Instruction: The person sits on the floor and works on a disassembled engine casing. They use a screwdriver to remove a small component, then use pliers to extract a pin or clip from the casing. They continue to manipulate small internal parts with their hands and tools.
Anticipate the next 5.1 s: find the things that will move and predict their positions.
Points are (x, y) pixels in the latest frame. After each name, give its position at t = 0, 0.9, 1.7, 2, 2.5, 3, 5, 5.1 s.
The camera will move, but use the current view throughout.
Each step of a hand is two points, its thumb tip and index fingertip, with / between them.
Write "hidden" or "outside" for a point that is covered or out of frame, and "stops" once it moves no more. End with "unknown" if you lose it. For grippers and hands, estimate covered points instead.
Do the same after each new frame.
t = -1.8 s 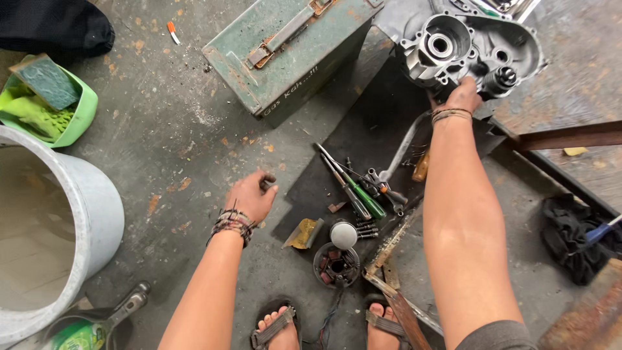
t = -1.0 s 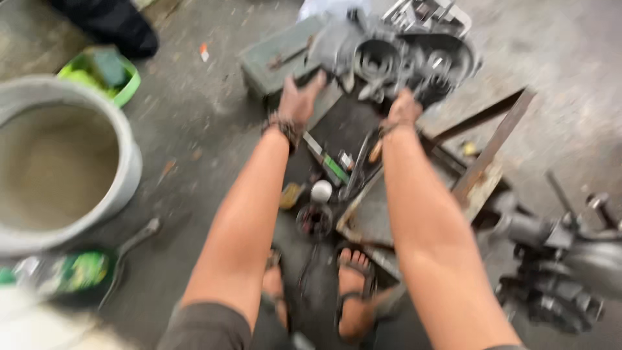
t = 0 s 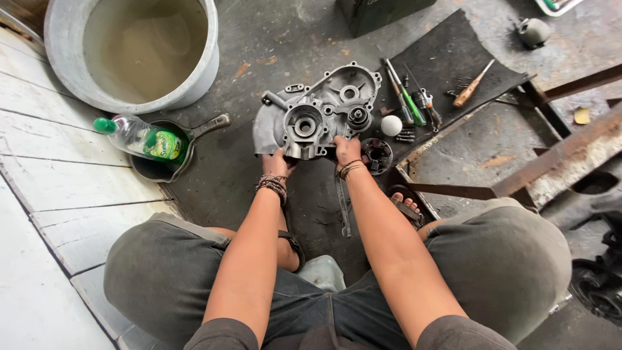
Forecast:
small threaded metal bolt: hidden hidden hidden hidden hidden hidden (345, 59) (332, 51)
left hand: (283, 147)/(273, 150) (273, 151)/(266, 155) (274, 153)/(261, 163) (301, 100)/(294, 93) (285, 132)/(273, 126) (292, 134)/(276, 129) (332, 56)/(334, 71) (321, 58)/(313, 76)
right hand: (331, 135)/(339, 134) (322, 149)/(332, 146) (331, 144)/(345, 149) (362, 107)/(378, 110) (335, 135)/(346, 121) (398, 102)/(411, 103) unknown

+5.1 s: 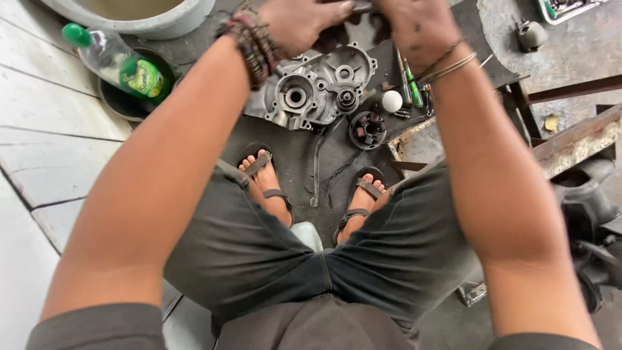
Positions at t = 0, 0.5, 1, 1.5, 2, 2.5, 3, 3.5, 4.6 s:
small threaded metal bolt: (362, 8) outside outside (363, 9) outside (373, 4) (365, 9) stops
left hand: (353, 10)/(340, 29) outside outside/(332, 9) outside/(338, 15) (362, 0)/(358, 9) (359, 4)/(363, 4) (353, 3)/(356, 10) (354, 9)/(357, 18) (353, 10)/(357, 18)
right hand: (386, 8)/(387, 18) outside/(402, 20) (367, 6)/(373, 0) outside/(376, 13) outside outside/(377, 10) (365, 15)/(369, 8) (369, 8)/outside (369, 12)/(371, 5)

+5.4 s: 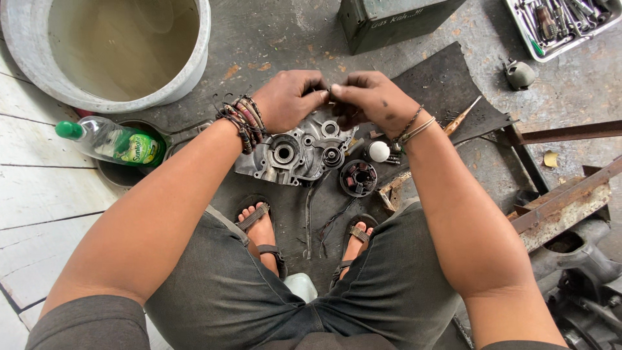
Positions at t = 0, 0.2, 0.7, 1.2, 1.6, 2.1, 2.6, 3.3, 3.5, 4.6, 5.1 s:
small threaded metal bolt: (329, 93) (329, 91) (331, 92) (328, 88) (324, 85) (322, 80) (328, 83) (353, 88) (377, 101) (366, 157) (367, 149)
left hand: (326, 93)/(330, 101) (327, 94)/(327, 96) (325, 92)/(328, 95) (326, 82)/(320, 100) (319, 82)/(318, 94) (317, 79)/(323, 89) (329, 90)/(331, 83) (350, 91)/(345, 98) (375, 104)/(365, 108) (364, 160)/(353, 161) (359, 156)/(364, 154)
right hand: (329, 91)/(332, 94) (331, 85)/(333, 100) (332, 77)/(334, 92) (342, 89)/(345, 79) (325, 92)/(324, 77) (345, 75)/(347, 76) (332, 72)/(342, 87) (354, 78)/(360, 104) (379, 94)/(387, 116) (371, 158)/(376, 157) (373, 145)/(374, 165)

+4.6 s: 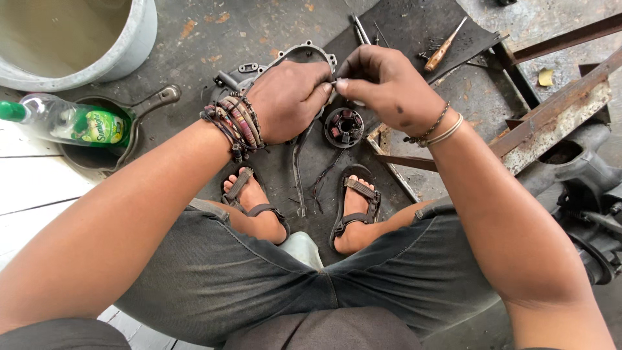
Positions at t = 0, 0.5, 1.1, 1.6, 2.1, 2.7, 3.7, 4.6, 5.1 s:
small threaded metal bolt: (333, 85) (335, 77) (340, 78) (337, 86) (336, 83) (328, 88) (329, 89) (321, 92) (322, 91)
left hand: (332, 87)/(321, 92) (327, 85)/(333, 84) (335, 86)/(332, 82) (338, 96)/(341, 86) (330, 86)/(331, 84) (315, 90)/(323, 90) (315, 90)/(316, 92) (305, 87)/(312, 91) (305, 86)/(313, 89)
right hand: (339, 85)/(345, 83) (341, 71)/(345, 94) (344, 61)/(351, 88) (343, 78)/(349, 85) (341, 74)/(347, 87) (337, 78)/(346, 104) (336, 89)/(343, 95) (329, 98)/(338, 103) (327, 90)/(338, 115)

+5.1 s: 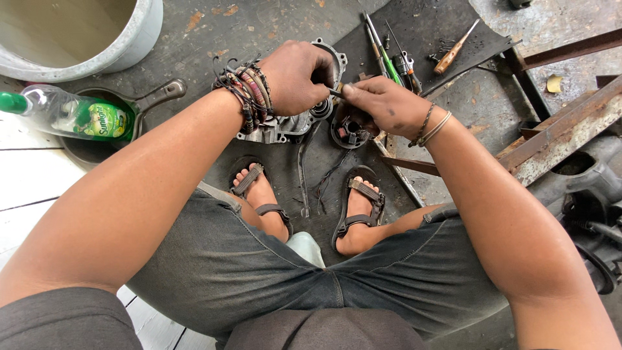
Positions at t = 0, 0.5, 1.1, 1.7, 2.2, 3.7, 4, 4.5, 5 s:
right hand: (341, 92)/(350, 118) (338, 103)/(344, 104) (350, 81)/(348, 102) (341, 94)/(345, 107) (347, 90)/(350, 107) (351, 89)/(349, 100) (349, 89)/(346, 103) (349, 88)/(347, 100) (351, 85)/(343, 94)

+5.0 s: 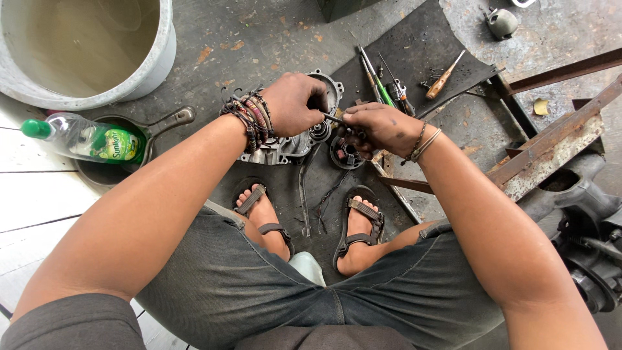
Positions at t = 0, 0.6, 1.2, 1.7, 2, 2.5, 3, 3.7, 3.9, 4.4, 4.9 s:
small threaded metal bolt: (332, 118) (334, 123) (296, 175) hidden hidden hidden hidden hidden hidden hidden hidden
left hand: (321, 113)/(327, 113) (297, 120)/(302, 120) (273, 152)/(275, 152) (276, 160)/(282, 160) (278, 161)/(281, 159) (277, 162)/(281, 162) (296, 183)/(296, 178) (285, 179)/(281, 174) (289, 173)/(285, 170) (291, 173)/(286, 171) (289, 168)/(286, 169)
right hand: (346, 110)/(339, 118) (338, 127)/(328, 126) (297, 168)/(294, 174) (296, 177)/(297, 177) (292, 179)/(296, 183) (292, 175)/(294, 181) (307, 175)/(301, 175) (316, 173)/(310, 174) stops

